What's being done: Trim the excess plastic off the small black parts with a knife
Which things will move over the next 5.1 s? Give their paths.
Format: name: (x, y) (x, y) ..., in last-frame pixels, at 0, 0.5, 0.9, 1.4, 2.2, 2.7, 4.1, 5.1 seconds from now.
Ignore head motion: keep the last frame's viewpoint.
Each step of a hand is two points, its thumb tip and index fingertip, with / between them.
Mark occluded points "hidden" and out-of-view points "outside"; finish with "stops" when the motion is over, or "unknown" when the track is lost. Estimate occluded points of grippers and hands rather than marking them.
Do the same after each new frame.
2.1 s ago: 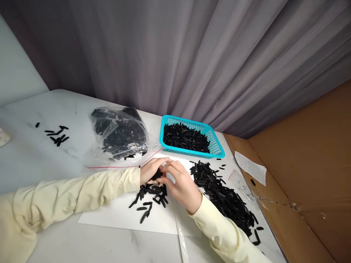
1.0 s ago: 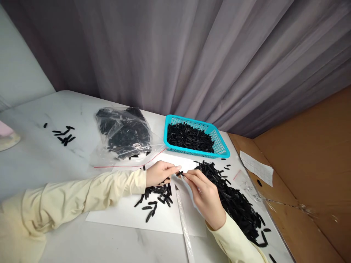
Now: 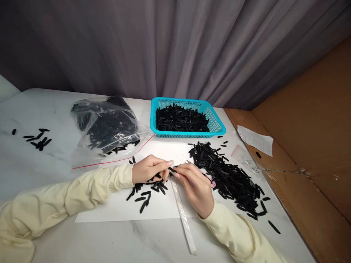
small black plastic part: (172, 170) (173, 172) (173, 172) (173, 172) (173, 173) (173, 173) (180, 161) hidden
left hand: (174, 162)/(165, 182) (175, 166)/(165, 183) (175, 165)/(164, 183) (174, 166)/(163, 183) (174, 165)/(164, 184) (174, 170)/(166, 182) (173, 157)/(168, 173) (173, 158)/(175, 163)
right hand: (180, 174)/(172, 172) (181, 175)/(171, 172) (181, 175)/(172, 172) (181, 174)/(172, 173) (181, 175)/(172, 173) (181, 174)/(175, 173) (187, 162)/(182, 161) (174, 173)/(170, 169)

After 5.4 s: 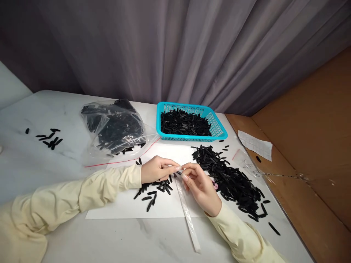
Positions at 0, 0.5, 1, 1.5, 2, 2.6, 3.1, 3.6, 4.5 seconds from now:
left hand: (180, 169)/(182, 172) (177, 170)/(182, 168) (177, 169)/(182, 167) (178, 169)/(181, 171) (176, 169)/(183, 167) (175, 171)/(181, 167) (174, 171)/(183, 166) (177, 171)/(184, 169) (176, 172)/(183, 165)
right hand: (185, 174)/(182, 170) (190, 170)/(192, 170) (189, 168)/(182, 178) (186, 171)/(182, 182) (188, 171)/(181, 179) (188, 169)/(180, 178) (187, 173)/(180, 176) (187, 173)/(183, 175) (184, 175)/(182, 176)

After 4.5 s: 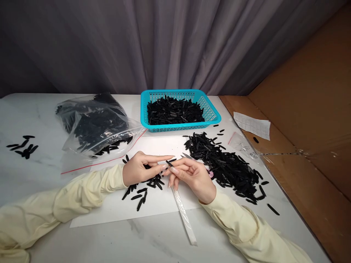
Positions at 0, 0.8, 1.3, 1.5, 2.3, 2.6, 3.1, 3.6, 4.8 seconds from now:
left hand: (164, 166)/(173, 157) (165, 162)/(173, 155) (163, 165)/(173, 160) (163, 167)/(174, 160) (163, 168)/(175, 159) (164, 168)/(177, 160) (167, 159)/(175, 157) (172, 111)/(174, 112) (166, 164)/(172, 158)
right hand: (172, 169)/(171, 169) (173, 167)/(171, 164) (175, 165)/(171, 163) (175, 166)/(170, 169) (173, 165)/(170, 172) (173, 165)/(170, 173) (173, 165)/(170, 169) (173, 167)/(175, 172) (177, 161)/(177, 169)

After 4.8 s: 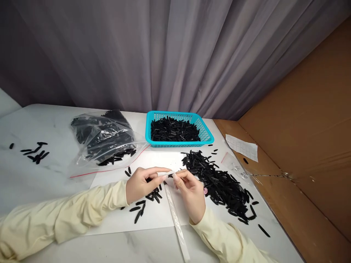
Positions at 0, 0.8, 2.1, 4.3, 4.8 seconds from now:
small black plastic part: (171, 175) (171, 179) (170, 178) (166, 185) (167, 187)
right hand: (175, 174)/(175, 183) (175, 173)/(174, 186) (174, 174)/(168, 185) (172, 185)/(169, 195) (173, 187)/(166, 188)

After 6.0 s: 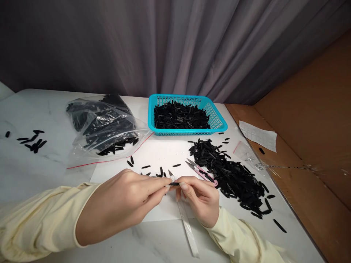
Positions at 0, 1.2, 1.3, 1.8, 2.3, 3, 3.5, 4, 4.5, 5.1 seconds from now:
small black plastic part: (174, 184) (176, 186) (176, 186) (185, 168) hidden hidden hidden hidden hidden hidden
left hand: (166, 187)/(173, 187) (161, 185)/(173, 182) (162, 184)/(172, 183) (170, 179)/(174, 170) (163, 145)/(178, 162) (172, 161)/(176, 160) (172, 168)/(178, 167) (173, 169)/(174, 171) (170, 169)/(173, 167) (170, 169)/(173, 170)
right hand: (182, 182)/(174, 188) (182, 188)/(174, 183) (183, 188)/(174, 183) (193, 174)/(186, 169) (166, 172)/(160, 170) (178, 164)/(178, 165) (176, 173)/(180, 170) (179, 168)/(181, 170) (182, 167)/(175, 177) (182, 167)/(178, 177)

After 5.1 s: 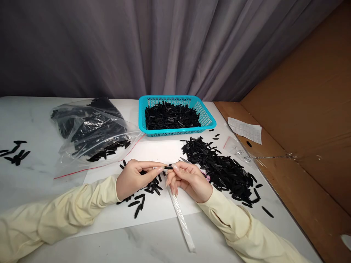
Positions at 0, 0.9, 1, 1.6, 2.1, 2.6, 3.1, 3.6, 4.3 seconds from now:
handful of small black plastic parts: (143, 172) (143, 174) (143, 174) (142, 173) (142, 172) (140, 176) (144, 181) (146, 174) hidden
small black plastic part: (168, 168) (167, 168) (167, 168) (171, 160) hidden hidden hidden hidden hidden
left hand: (162, 169)/(166, 169) (160, 169)/(167, 166) (160, 169)/(166, 165) (159, 162)/(165, 158) (148, 146)/(165, 152) (150, 146)/(164, 155) (161, 156)/(166, 164) (161, 169)/(167, 159) (160, 167)/(169, 163)
right hand: (173, 166)/(171, 176) (172, 171)/(169, 169) (172, 171)/(169, 169) (177, 164)/(176, 163) (150, 153)/(150, 158) (142, 173)/(138, 172) (165, 164)/(164, 157) (166, 165)/(167, 163) (168, 164)/(169, 165)

